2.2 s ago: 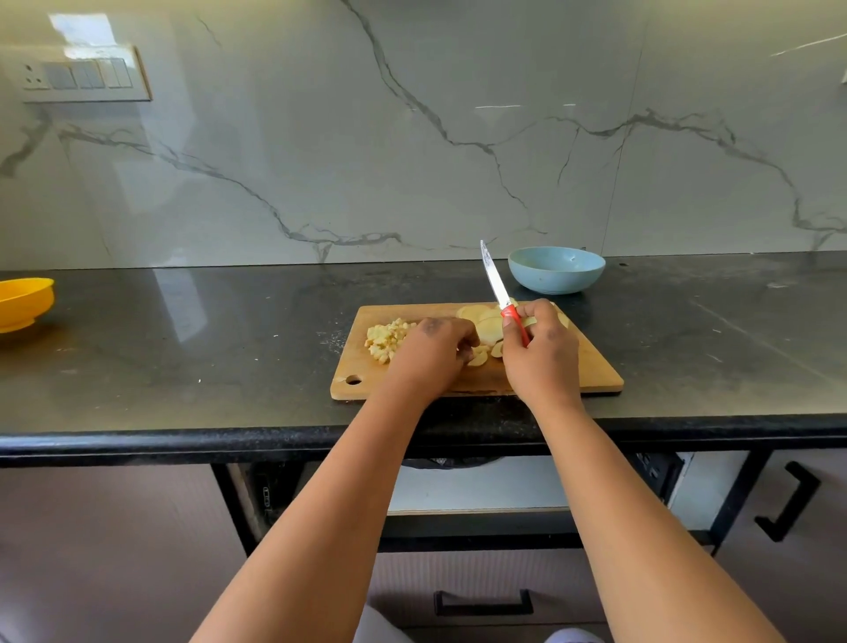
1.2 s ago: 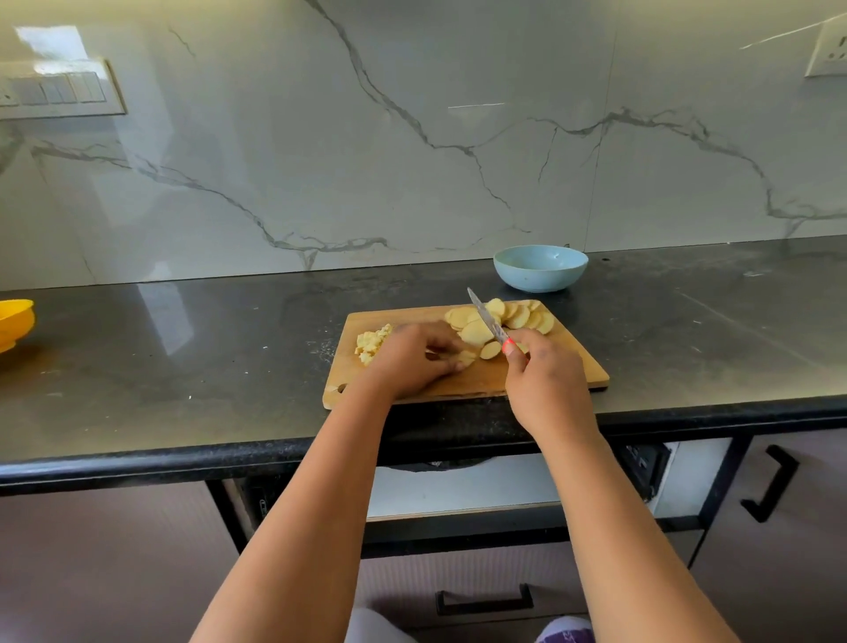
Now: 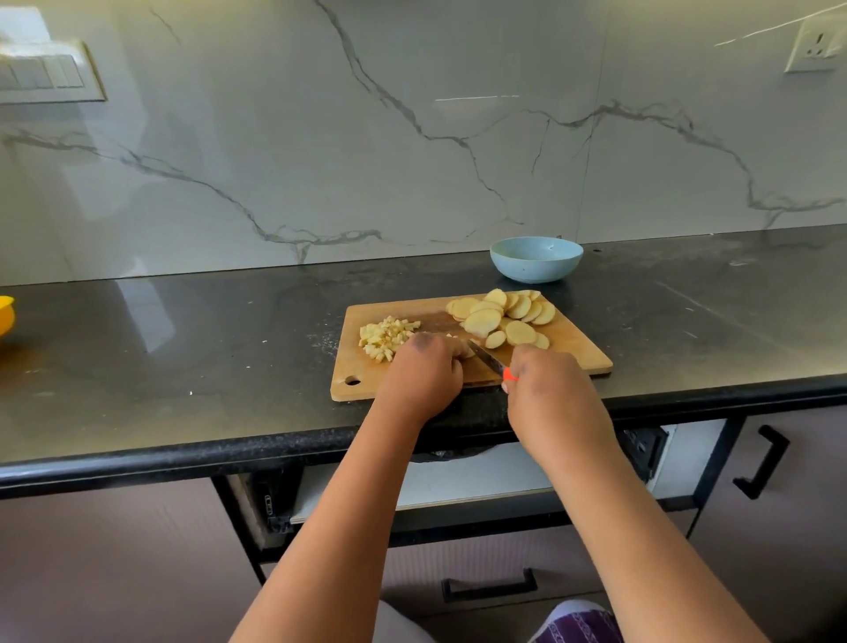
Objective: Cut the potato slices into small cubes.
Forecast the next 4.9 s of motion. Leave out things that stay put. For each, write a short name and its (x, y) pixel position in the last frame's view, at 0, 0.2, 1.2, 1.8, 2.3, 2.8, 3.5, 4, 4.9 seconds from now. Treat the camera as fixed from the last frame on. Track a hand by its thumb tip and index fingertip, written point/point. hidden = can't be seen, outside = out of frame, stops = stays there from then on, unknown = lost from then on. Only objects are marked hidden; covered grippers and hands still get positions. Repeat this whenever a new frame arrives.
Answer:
small knife with red handle: (502, 370) (480, 355) (491, 368) (517, 360) (481, 359) (507, 367) (518, 388) (497, 290) (507, 287)
left hand: (444, 358)/(464, 370) (440, 362)/(460, 373) (435, 360)/(456, 374) (440, 358)/(460, 353) (433, 363)/(447, 378) (432, 359)/(449, 348) (432, 361)/(443, 369) (501, 366)/(467, 325) (415, 316)/(410, 317)
right hand: (520, 370)/(518, 385) (507, 360)/(493, 367) (512, 394)/(502, 390) (537, 379)/(541, 396) (505, 393)/(498, 393) (527, 389)/(529, 399) (530, 393)/(546, 414) (506, 293)/(491, 317) (517, 296)/(502, 310)

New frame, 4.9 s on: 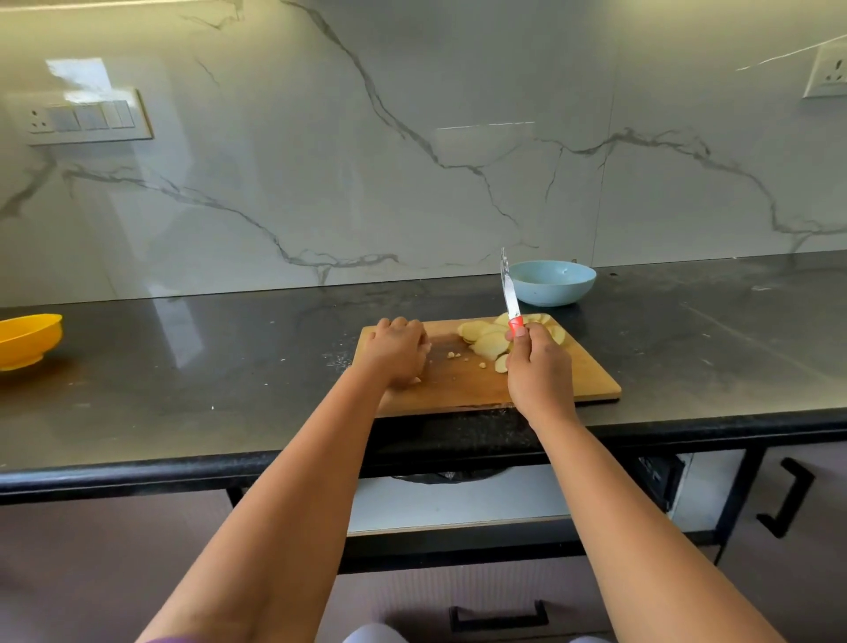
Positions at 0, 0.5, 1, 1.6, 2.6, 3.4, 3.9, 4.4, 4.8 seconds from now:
small knife with red handle: (513, 312) (514, 310) (517, 310) (524, 307) (506, 347) (505, 383) (483, 374) (504, 357) (465, 368)
pale yellow potato slice: (491, 345) (491, 345) (491, 345) (498, 337) (463, 370) stops
left hand: (425, 339)/(421, 339) (487, 354)/(462, 345) (427, 329)/(430, 324) (506, 344)/(498, 325) (464, 372)/(457, 362) (437, 365)/(455, 365) (433, 370)/(445, 381) (432, 363)/(450, 357) (428, 375)/(442, 391)
right hand: (523, 320)/(509, 333) (522, 318)/(510, 332) (523, 320)/(511, 333) (534, 321)/(518, 330) (512, 355)/(513, 353) (531, 391)/(523, 380) (505, 384)/(495, 378) (519, 370)/(523, 360) (492, 382)/(480, 372)

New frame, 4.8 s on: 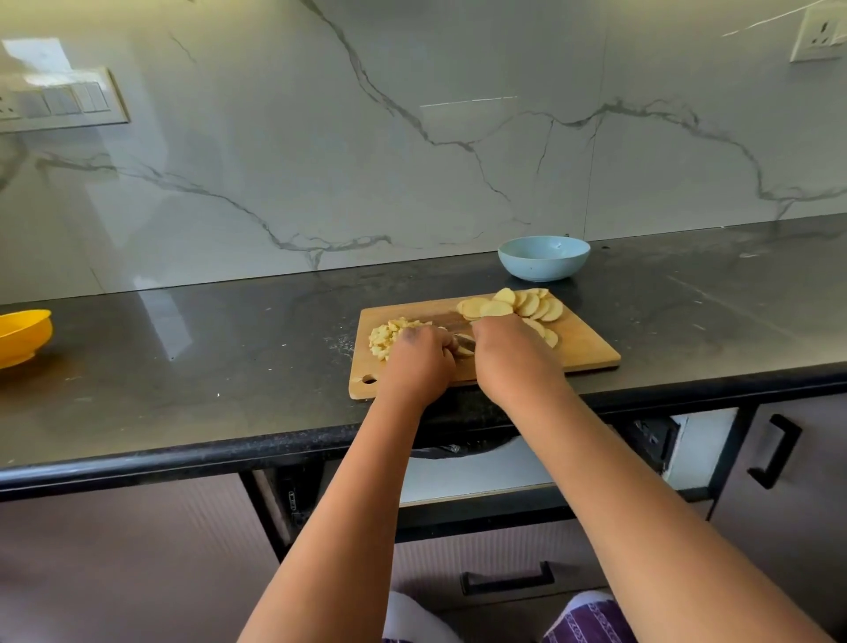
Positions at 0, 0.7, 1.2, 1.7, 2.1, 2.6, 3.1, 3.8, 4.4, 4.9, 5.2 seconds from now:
small knife with red handle: (470, 343) (520, 303) (520, 310) (519, 311) (518, 309) (517, 311) (511, 357) (496, 354) (500, 351) (526, 366) (487, 364)
pale yellow potato slice: (462, 347) (464, 345) (465, 343) (479, 345) (480, 347) (479, 343) (475, 345) stops
left hand: (432, 353)/(447, 367) (485, 328)/(470, 333) (472, 350)/(488, 346) (476, 343)/(474, 328) (495, 351)/(496, 344) (479, 334)/(466, 328) (476, 339)/(475, 339) (468, 343)/(466, 343) (442, 346)/(453, 357) (440, 354)/(452, 366) (437, 355)/(453, 360)
right hand: (497, 355)/(484, 347) (525, 309)/(529, 313) (524, 320)/(527, 317) (524, 323)/(527, 320) (525, 321)/(527, 319) (523, 323)/(524, 322) (531, 372)/(521, 367) (519, 368)/(502, 361) (521, 365)/(513, 358) (540, 372)/(543, 368) (508, 378)/(495, 371)

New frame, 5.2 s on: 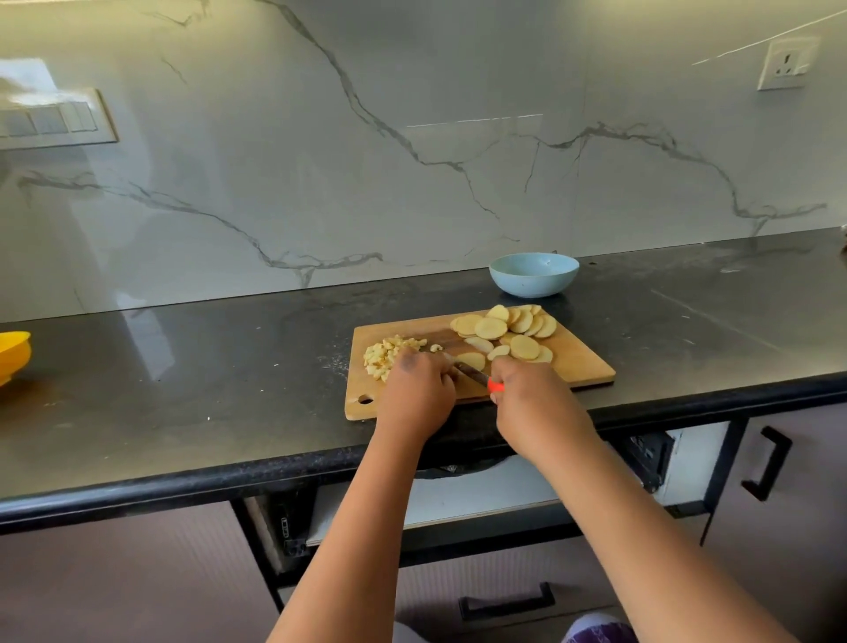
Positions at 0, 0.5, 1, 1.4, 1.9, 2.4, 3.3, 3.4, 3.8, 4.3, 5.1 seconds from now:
small knife with red handle: (484, 382) (549, 357) (511, 311) (505, 314) (509, 311) (520, 303) (520, 309) (513, 320) (501, 376) (518, 386) (511, 366)
round potato slice: (491, 327) (491, 327) (491, 327) (491, 327) (491, 327) (491, 322) (456, 362) stops
left hand: (434, 373)/(449, 377) (441, 370)/(449, 368) (488, 352)/(472, 343) (435, 345)/(425, 340) (402, 320)/(418, 318) (497, 342)/(496, 312) (437, 337)/(432, 344) (438, 346)/(437, 348) (432, 368)/(456, 357) (434, 368)/(455, 356) (428, 362)/(451, 352)
right hand: (506, 396)/(493, 389) (561, 361)/(564, 362) (517, 319)/(520, 318) (514, 322)/(517, 321) (517, 323)/(519, 318) (528, 315)/(528, 313) (524, 323)/(528, 314) (521, 330)/(521, 323) (521, 386)/(510, 384) (536, 406)/(530, 383) (525, 377)/(523, 366)

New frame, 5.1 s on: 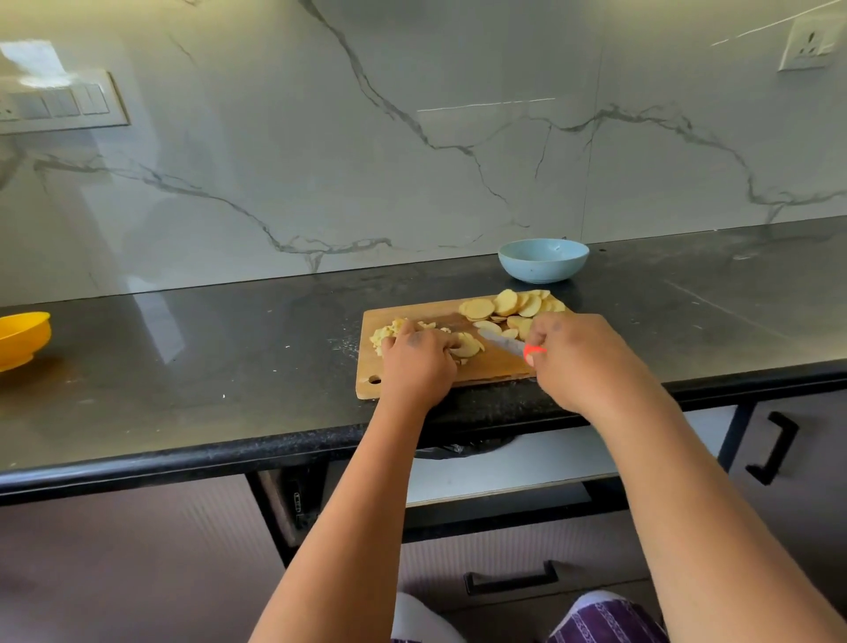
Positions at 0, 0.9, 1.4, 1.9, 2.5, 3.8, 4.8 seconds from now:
small knife with red handle: (520, 347) (492, 359) (528, 373) (524, 314) (525, 341) (513, 356) (490, 356)
left hand: (438, 344)/(460, 335) (430, 349)/(450, 352) (436, 346)/(450, 345) (480, 333)/(473, 332) (479, 345)/(461, 350) (473, 344)/(467, 345) (463, 346)/(460, 352)
right hand: (533, 358)/(531, 348) (522, 372)/(500, 362) (543, 379)/(533, 373) (531, 324)/(528, 323) (541, 343)/(533, 344) (533, 364)/(524, 366) (515, 366)/(495, 359)

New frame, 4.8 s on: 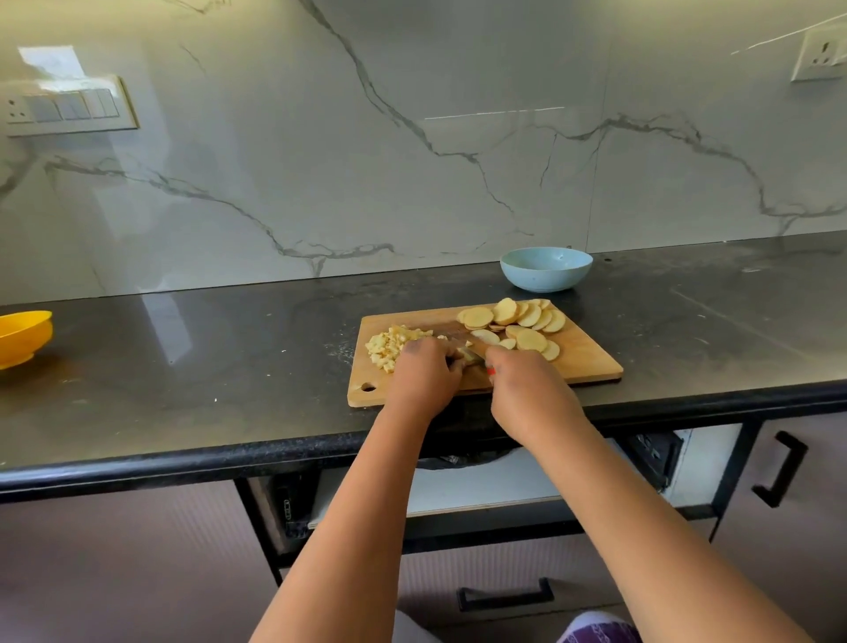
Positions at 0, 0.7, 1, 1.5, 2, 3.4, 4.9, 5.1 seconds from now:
small knife with red handle: (484, 366) (489, 372) (490, 371) (493, 377) (498, 373) (482, 346) (503, 304) (512, 300)
round potato slice: (464, 355) (462, 354) (461, 353) (456, 354) (452, 354) (454, 352) (419, 366) (412, 360)
left hand: (458, 355)/(456, 362) (436, 367)/(444, 382) (437, 367)/(445, 380) (435, 365)/(444, 377) (429, 364)/(440, 371) (428, 345)/(438, 351) (417, 324)/(412, 322) (405, 302)/(404, 307)
right hand: (509, 378)/(489, 369) (508, 384)/(496, 386) (506, 385)/(495, 386) (513, 387)/(500, 388) (514, 381)/(504, 382) (504, 356)/(490, 339) (515, 314)/(509, 305) (522, 309)/(514, 305)

